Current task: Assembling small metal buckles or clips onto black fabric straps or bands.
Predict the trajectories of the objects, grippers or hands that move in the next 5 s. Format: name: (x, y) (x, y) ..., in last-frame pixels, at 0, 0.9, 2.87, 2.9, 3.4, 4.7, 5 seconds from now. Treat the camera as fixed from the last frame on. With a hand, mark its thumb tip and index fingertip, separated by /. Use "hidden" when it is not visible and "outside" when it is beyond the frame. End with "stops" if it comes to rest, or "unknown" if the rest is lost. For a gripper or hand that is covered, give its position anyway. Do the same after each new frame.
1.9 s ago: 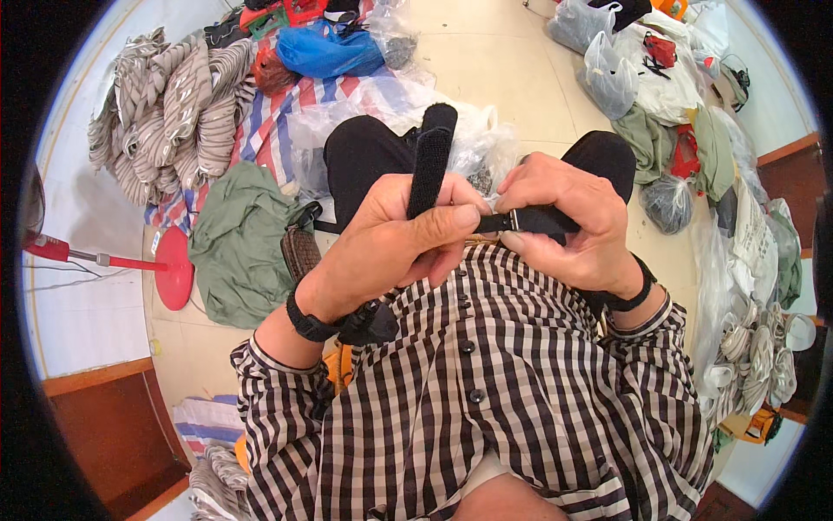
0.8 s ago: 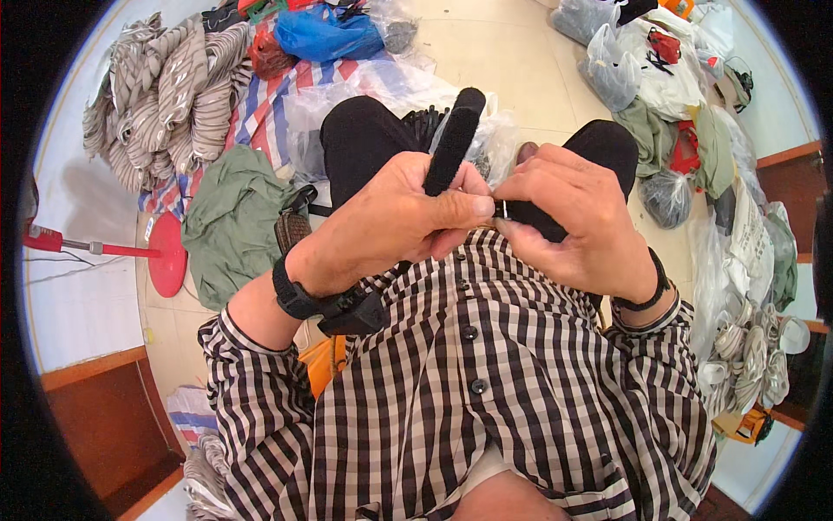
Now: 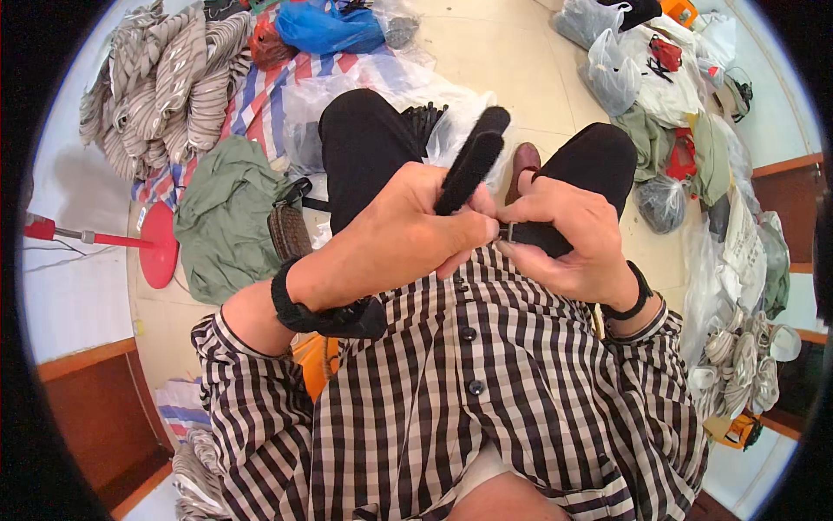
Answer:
bunch of black straps: (469, 167) (446, 180) (459, 130) (463, 138) (463, 141) (445, 128) (425, 114)
black fabric strap: (527, 234) (514, 247) (494, 191) (493, 191) (488, 180) (479, 178) (477, 149)
small metal buckle: (509, 232) (504, 244) (491, 191) (492, 191) (486, 180) hidden (486, 154)
left hand: (497, 225)/(490, 234) (482, 236)/(473, 247) (472, 182)/(463, 178) (471, 180)/(462, 175) (479, 172)/(482, 172) (477, 182)/(481, 162) (474, 165)/(480, 149)
right hand: (511, 241)/(511, 214) (501, 249)/(509, 226) (505, 203)/(497, 179) (506, 199)/(498, 179) (499, 180)/(498, 168) (496, 172)/(492, 166) (492, 155)/(488, 143)

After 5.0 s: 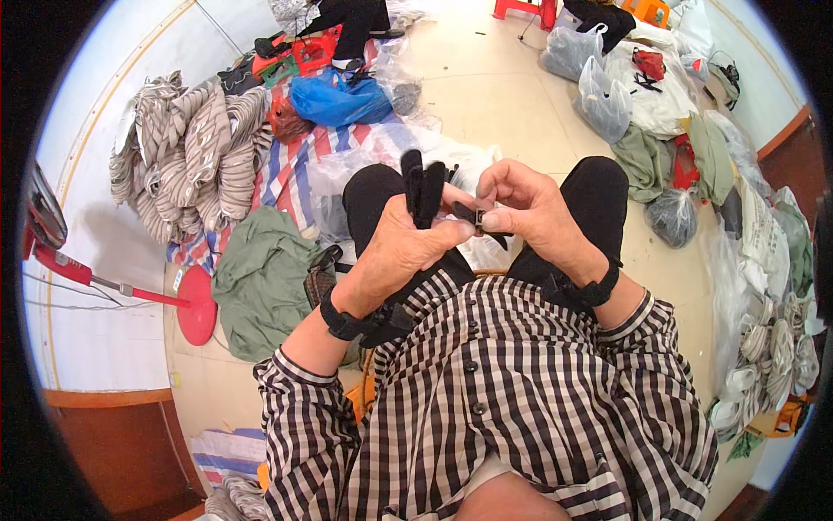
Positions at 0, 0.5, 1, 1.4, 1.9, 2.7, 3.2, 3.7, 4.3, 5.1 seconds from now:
bunch of black straps: (423, 191) (424, 208) (439, 223) (420, 211) (434, 203) (433, 195) (444, 208) (454, 232) (448, 261) (422, 229)
black fabric strap: (471, 215) (479, 226) (499, 234) (467, 191) (480, 172) (484, 172) (486, 176) (480, 186) (482, 203) (466, 218)
small metal buckle: (479, 218) (472, 230) (487, 242) (461, 208) (475, 188) (480, 189) (479, 192) (493, 201) (485, 219) (464, 230)
left hand: (470, 229)/(474, 214) (465, 236)/(460, 226) (485, 251)/(479, 257) (469, 222)/(467, 222) (477, 201)/(476, 203) (487, 198)/(482, 197) (476, 205)/(471, 199) (490, 215)/(484, 211) (477, 239)/(478, 218) (456, 243)/(458, 246)
right hand: (484, 217)/(480, 207) (480, 224)/(491, 226) (495, 216)/(496, 200) (506, 178)/(500, 168) (499, 182)/(489, 178) (497, 190)/(498, 205) (495, 190)/(497, 205) (508, 186)/(495, 178) (494, 220)/(493, 207) (481, 206)/(484, 205)

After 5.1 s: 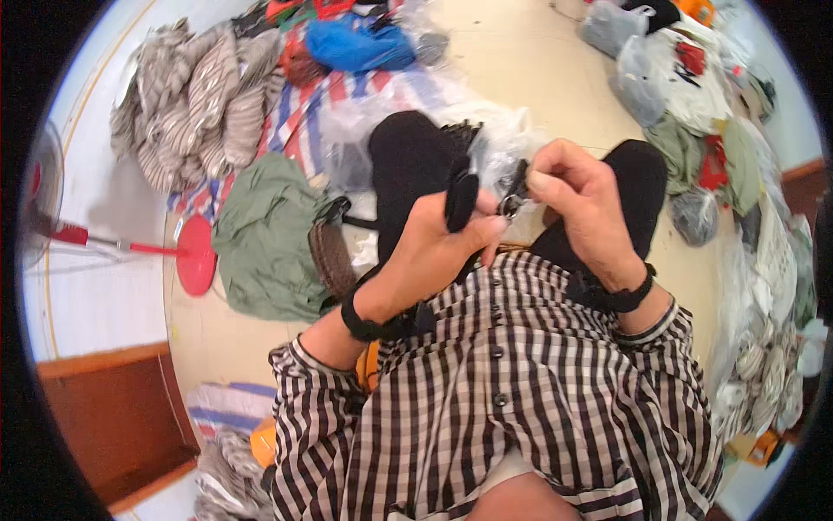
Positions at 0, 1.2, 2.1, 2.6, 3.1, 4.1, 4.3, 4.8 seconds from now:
bunch of black straps: (459, 198) (409, 204) (379, 123) (370, 178) (384, 156) (468, 164) (489, 183) (481, 196)
black fabric strap: (513, 193) (420, 209) hidden hidden hidden hidden hidden hidden
small metal buckle: hidden hidden hidden hidden hidden (532, 202) (522, 231) (521, 239)
left hand: (499, 221)/(500, 223) (411, 211)/(406, 213) (378, 130)/(387, 135) (379, 178)/(385, 202) (388, 159)/(400, 168) (482, 192)/(498, 203) (507, 217)/(516, 238) (504, 236)/(510, 243)
right hand: (533, 182)/(535, 181) (553, 176)/(549, 178) (523, 176)/(525, 182) (515, 207)/(516, 201) (513, 199)/(510, 198) (542, 212)/(534, 192) (535, 237)/(531, 218) (529, 255)/(527, 226)

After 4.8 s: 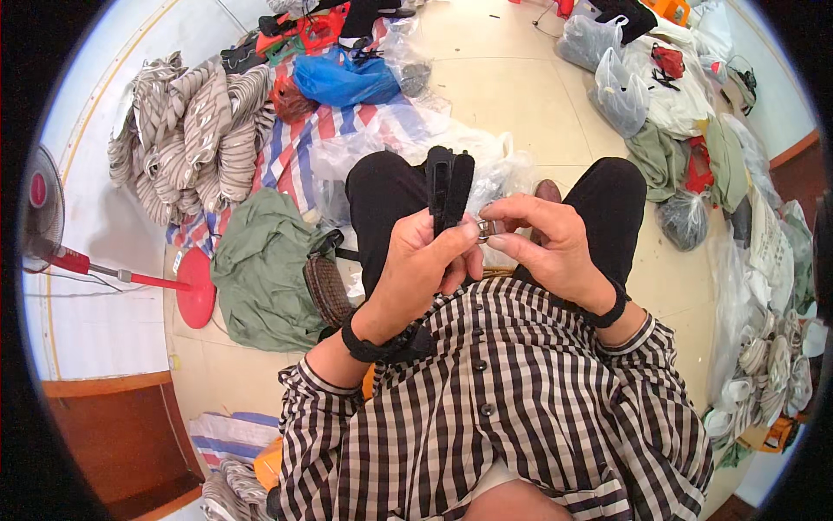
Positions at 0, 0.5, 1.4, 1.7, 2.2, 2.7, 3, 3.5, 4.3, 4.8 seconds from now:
bunch of black straps: (448, 195) (462, 206) (464, 201) (460, 217) (457, 223) (459, 212) (463, 205) (455, 205) (481, 204) (488, 210)
black fabric strap: hidden (477, 218) (493, 230) (499, 223) (499, 231) (496, 230) (504, 225) (502, 221) (522, 235) (525, 243)
small metal buckle: (485, 228) (526, 208) (533, 208) (539, 206) (531, 210) (512, 214) (531, 201) (524, 203) (517, 237) (521, 247)
left hand: (470, 226)/(477, 233) (473, 233)/(491, 228) (474, 230)/(494, 254) (483, 236)/(491, 232) (489, 249)/(483, 231) (497, 242)/(489, 226) (501, 239)/(493, 224) (496, 237)/(486, 221) (497, 242)/(506, 243) (507, 247)/(519, 250)
right hand: (496, 241)/(489, 216) (532, 217)/(525, 196) (545, 213)/(533, 193) (547, 216)/(540, 194) (540, 217)/(529, 204) (525, 215)/(508, 207) (539, 206)/(525, 195) (538, 205)/(521, 196) (528, 242)/(523, 224) (529, 254)/(523, 231)

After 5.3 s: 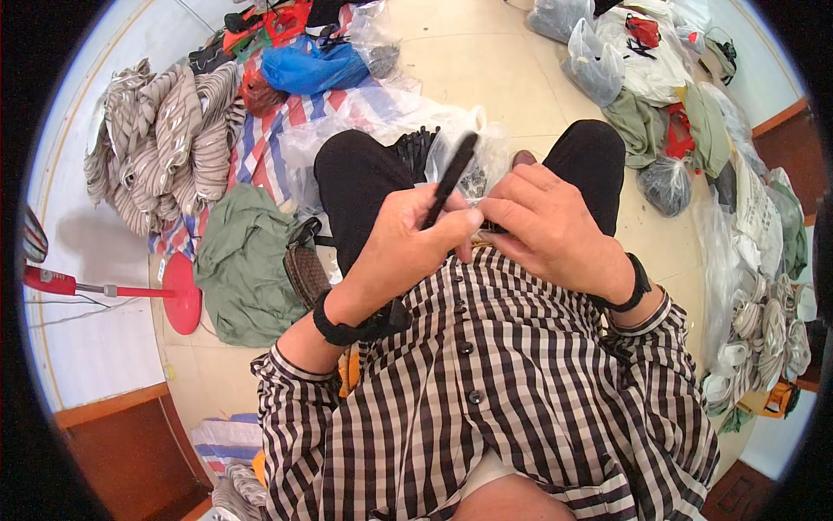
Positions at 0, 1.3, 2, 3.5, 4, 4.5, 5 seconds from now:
bunch of black straps: (450, 180) (440, 179) (415, 189) (438, 151) (464, 188) (444, 201) (453, 216)
black fabric strap: (489, 225) (501, 235) (499, 253) (517, 222) (519, 253) (514, 267) (509, 265)
small metal buckle: hidden (483, 236) (488, 252) (527, 217) (499, 251) (496, 267) (484, 274)
left hand: (469, 209)/(471, 225) (466, 233)/(459, 252) (453, 250)/(446, 277) (471, 211)/(476, 239) (476, 254)/(473, 255) (475, 278)/(467, 276) (461, 275)/(460, 277)
right hand: (503, 235)/(487, 210) (493, 250)/(479, 219) (484, 265)/(482, 234) (509, 233)/(521, 192) (498, 268)/(506, 234) (498, 286)/(503, 251) (501, 290)/(495, 264)

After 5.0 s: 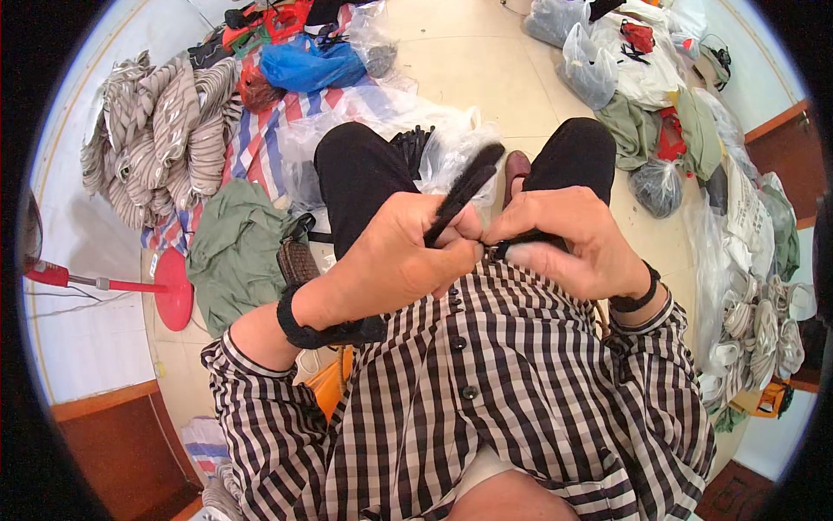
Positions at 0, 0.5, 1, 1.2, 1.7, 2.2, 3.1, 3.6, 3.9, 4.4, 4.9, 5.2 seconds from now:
bunch of black straps: (463, 194) (439, 198) (420, 168) (425, 150) (441, 151) (454, 160) (432, 159) (431, 146) (441, 156) (438, 170) (419, 174) (423, 187)
black fabric strap: (518, 241) (489, 220) (463, 203) (490, 186) (501, 191) (496, 182) (476, 162) (472, 165) (478, 159) (473, 158) (472, 168) (474, 170)
small metal buckle: (493, 250) hidden hidden hidden hidden (485, 197) (475, 165) (472, 161) (481, 163) (479, 165) (473, 170) (475, 175)
left hand: (471, 251)/(470, 254) (463, 240)/(457, 253) (451, 204)/(449, 222) (456, 190)/(456, 204) (466, 188)/(466, 201) (476, 204)/(481, 210) (474, 175)/(483, 172) (472, 171)/(480, 172) (478, 176)/(480, 176) (476, 176)/(480, 179) (473, 181)/(474, 184) (467, 191)/(468, 188)
right hand: (510, 267)/(504, 239) (488, 247)/(492, 235) (476, 219)/(474, 197) (495, 206)/(497, 165) (486, 204)/(485, 181) (505, 188)/(480, 182) (503, 157)/(493, 175) (486, 157)/(483, 168) (498, 146)/(493, 150) (493, 149)/(484, 149) (487, 180)/(492, 175) (487, 193)/(500, 190)

